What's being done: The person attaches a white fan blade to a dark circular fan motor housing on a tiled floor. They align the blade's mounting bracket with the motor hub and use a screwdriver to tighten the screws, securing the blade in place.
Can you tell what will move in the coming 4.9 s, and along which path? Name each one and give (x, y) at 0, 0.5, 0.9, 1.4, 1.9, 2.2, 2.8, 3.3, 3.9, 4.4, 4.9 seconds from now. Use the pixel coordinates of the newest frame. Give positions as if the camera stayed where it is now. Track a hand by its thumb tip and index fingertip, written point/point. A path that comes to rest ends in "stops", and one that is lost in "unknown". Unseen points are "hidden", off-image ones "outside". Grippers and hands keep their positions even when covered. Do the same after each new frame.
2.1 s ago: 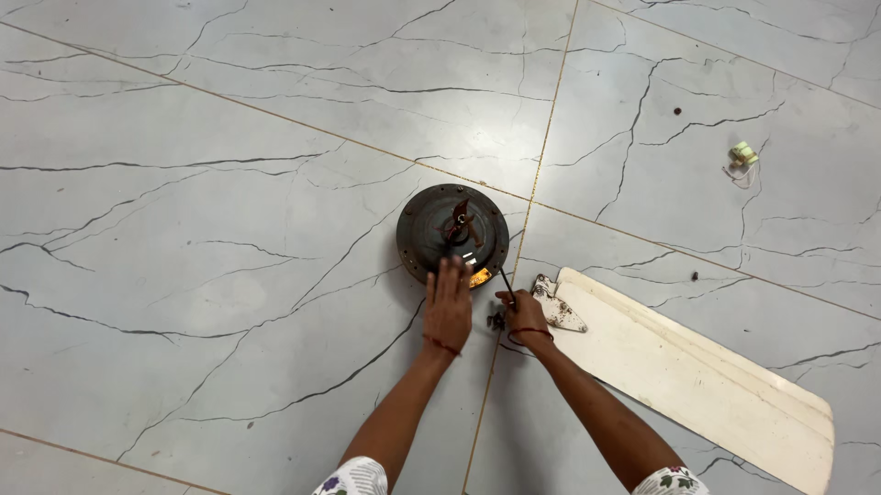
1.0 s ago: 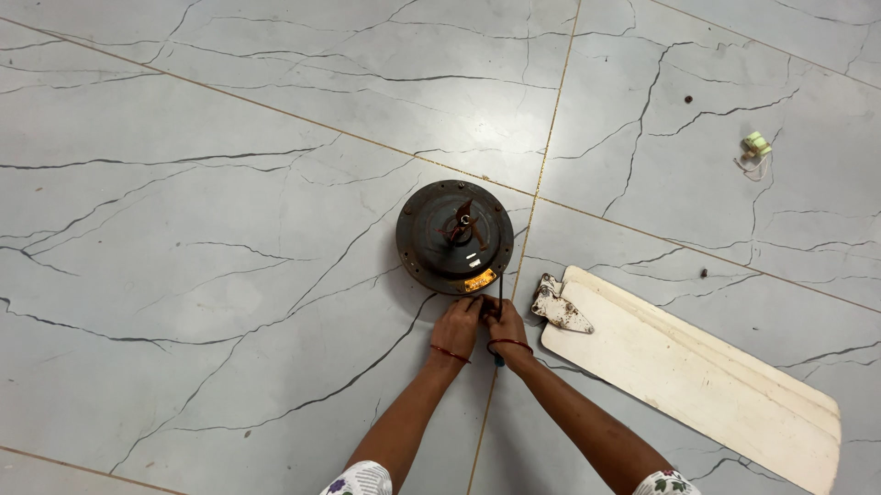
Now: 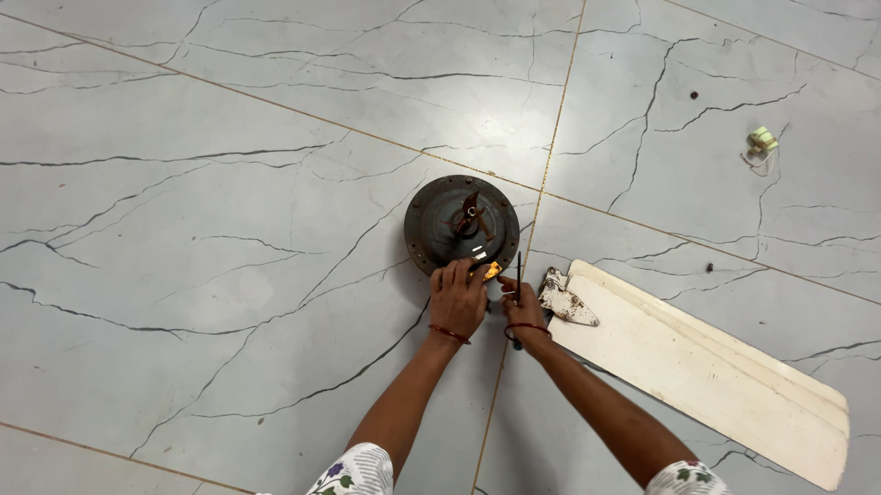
white fan blade with metal bracket: (692, 374) (692, 374) (690, 371) (688, 373) (673, 380) (651, 376) (636, 379) (625, 383) (621, 382) stops
screwdriver with teal handle: (519, 300) (581, 294) (587, 291) (597, 290) (599, 278) (577, 268) (574, 271) (570, 275) (563, 272) (558, 274) (587, 284)
left hand: (483, 289)/(484, 267) (521, 314)/(524, 285) (542, 347)/(540, 308) (575, 354)/(548, 319) (558, 336)/(538, 304) (514, 296)/(501, 277) (478, 275)/(438, 231) (475, 274)/(447, 225) (492, 286)/(466, 230) stops
right hand: (502, 295)/(499, 274) (567, 289)/(556, 280) (583, 293)/(573, 278) (589, 286)/(588, 272) (583, 267)/(584, 269) (562, 257)/(563, 258) (559, 257)/(561, 259) (555, 261)/(557, 263) (549, 263)/(551, 262) (547, 266)/(548, 270) (573, 290)/(568, 267)

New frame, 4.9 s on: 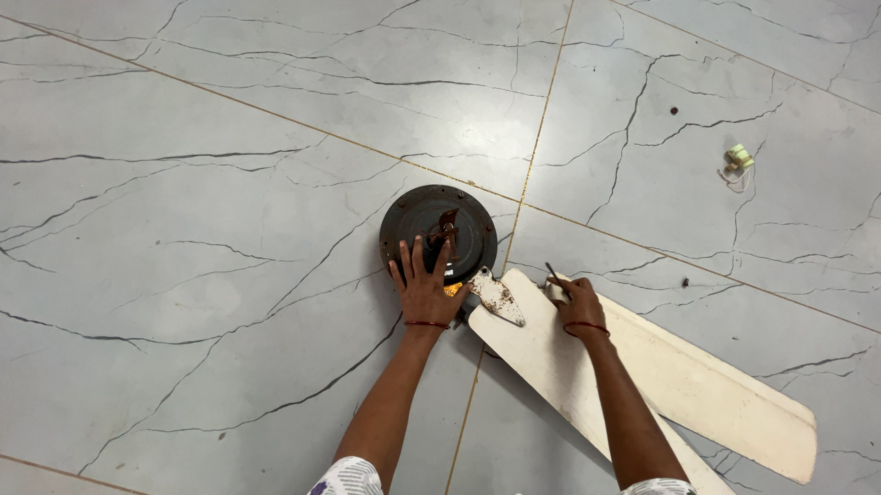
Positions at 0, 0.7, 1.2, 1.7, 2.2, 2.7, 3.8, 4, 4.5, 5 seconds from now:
stacked cream fan blades: (673, 375) (676, 370) (674, 365) (673, 363) (669, 324) (667, 306) stops
screwdriver with teal handle: (567, 293) (580, 286) (580, 280) (596, 310) (592, 278) (567, 279) (537, 295) stops
right hand: (553, 299)/(549, 276) (558, 302)/(566, 267) (558, 301)/(568, 256) (572, 332)/(585, 280) (565, 301)/(577, 245) (545, 268)/(543, 262) (525, 289)/(525, 288) stops

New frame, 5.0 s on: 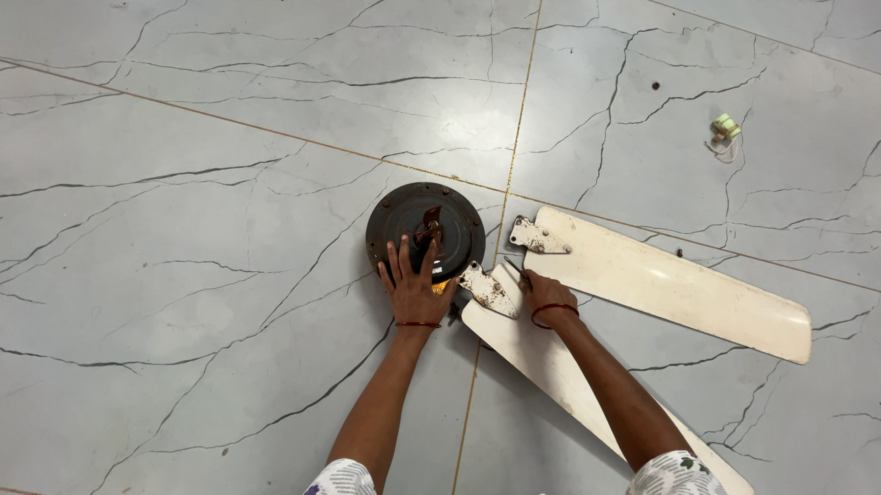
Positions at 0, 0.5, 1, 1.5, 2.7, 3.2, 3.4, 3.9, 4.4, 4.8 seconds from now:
screwdriver with teal handle: (534, 286) (538, 285) (510, 290) hidden hidden (502, 303) (519, 278) (513, 268) (509, 272) (507, 273)
small dark screw: hidden hidden hidden hidden (445, 315) (493, 301) (491, 271) (484, 261) stops
left hand: (456, 280)/(434, 241) (457, 277)/(434, 238) (449, 289)/(440, 260) (447, 322)/(444, 300) (439, 317)/(438, 310) (470, 304)/(467, 295) (472, 274)/(451, 246) (478, 275)/(411, 229) stops
right hand: (522, 280)/(524, 278) (524, 278)/(530, 273) (502, 284)/(497, 282) (462, 336)/(451, 301) (460, 340)/(452, 302) (476, 305)/(474, 299) (492, 274)/(493, 266) (492, 264)/(489, 256) (497, 270)/(486, 258) (489, 264)/(485, 260)

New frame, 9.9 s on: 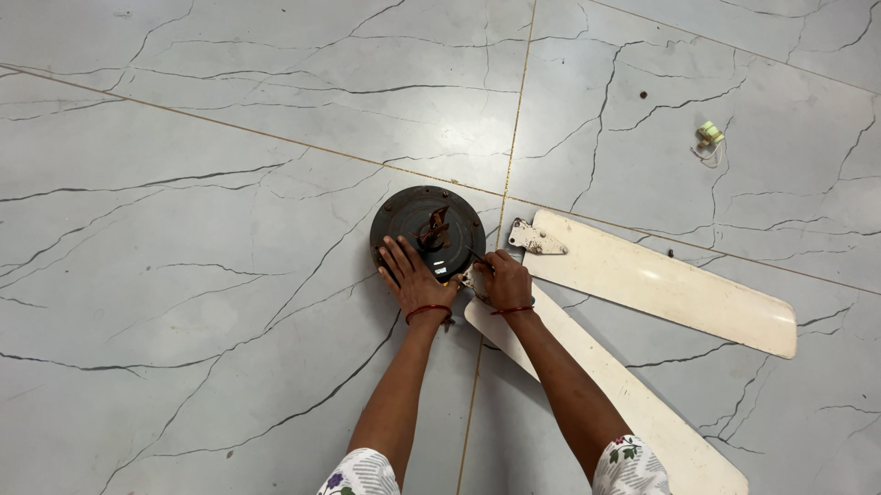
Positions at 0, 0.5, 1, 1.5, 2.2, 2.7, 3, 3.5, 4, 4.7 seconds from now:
screwdriver with teal handle: (501, 275) (504, 276) (503, 275) (501, 274) (501, 273) (512, 270) (529, 270) (532, 279) (532, 267) (529, 264)
right hand: (477, 262)/(484, 262) (480, 263)/(479, 261) (484, 266)/(479, 250) (482, 267)/(477, 252) (484, 266)/(477, 253) (485, 264)/(492, 250) (524, 270)/(516, 256) (532, 277)/(525, 268) (533, 263)/(521, 265) (531, 259)/(517, 261)

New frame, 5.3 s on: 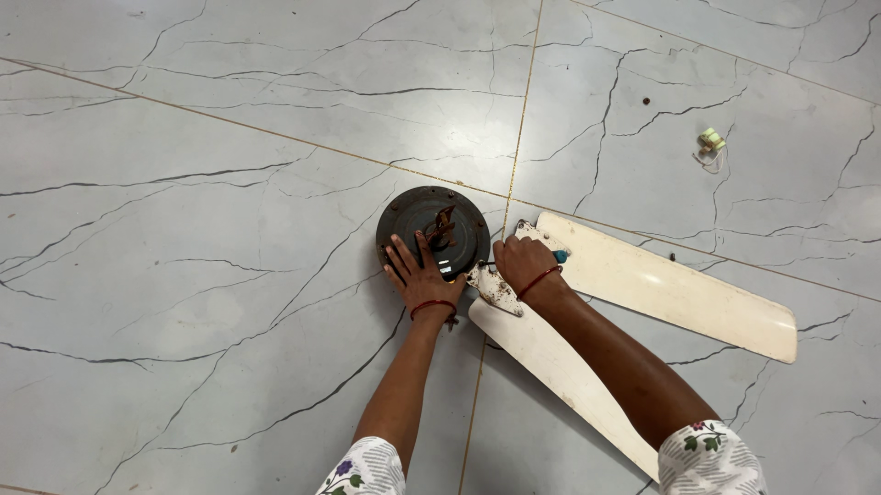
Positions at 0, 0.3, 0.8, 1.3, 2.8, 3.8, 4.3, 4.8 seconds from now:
right hand: (515, 263)/(513, 255) (518, 257)/(523, 265) (522, 252)/(526, 257) (517, 248)/(515, 246) (513, 247)/(515, 250) (510, 257)/(508, 241) (512, 239)/(518, 247) (515, 243)/(510, 239)

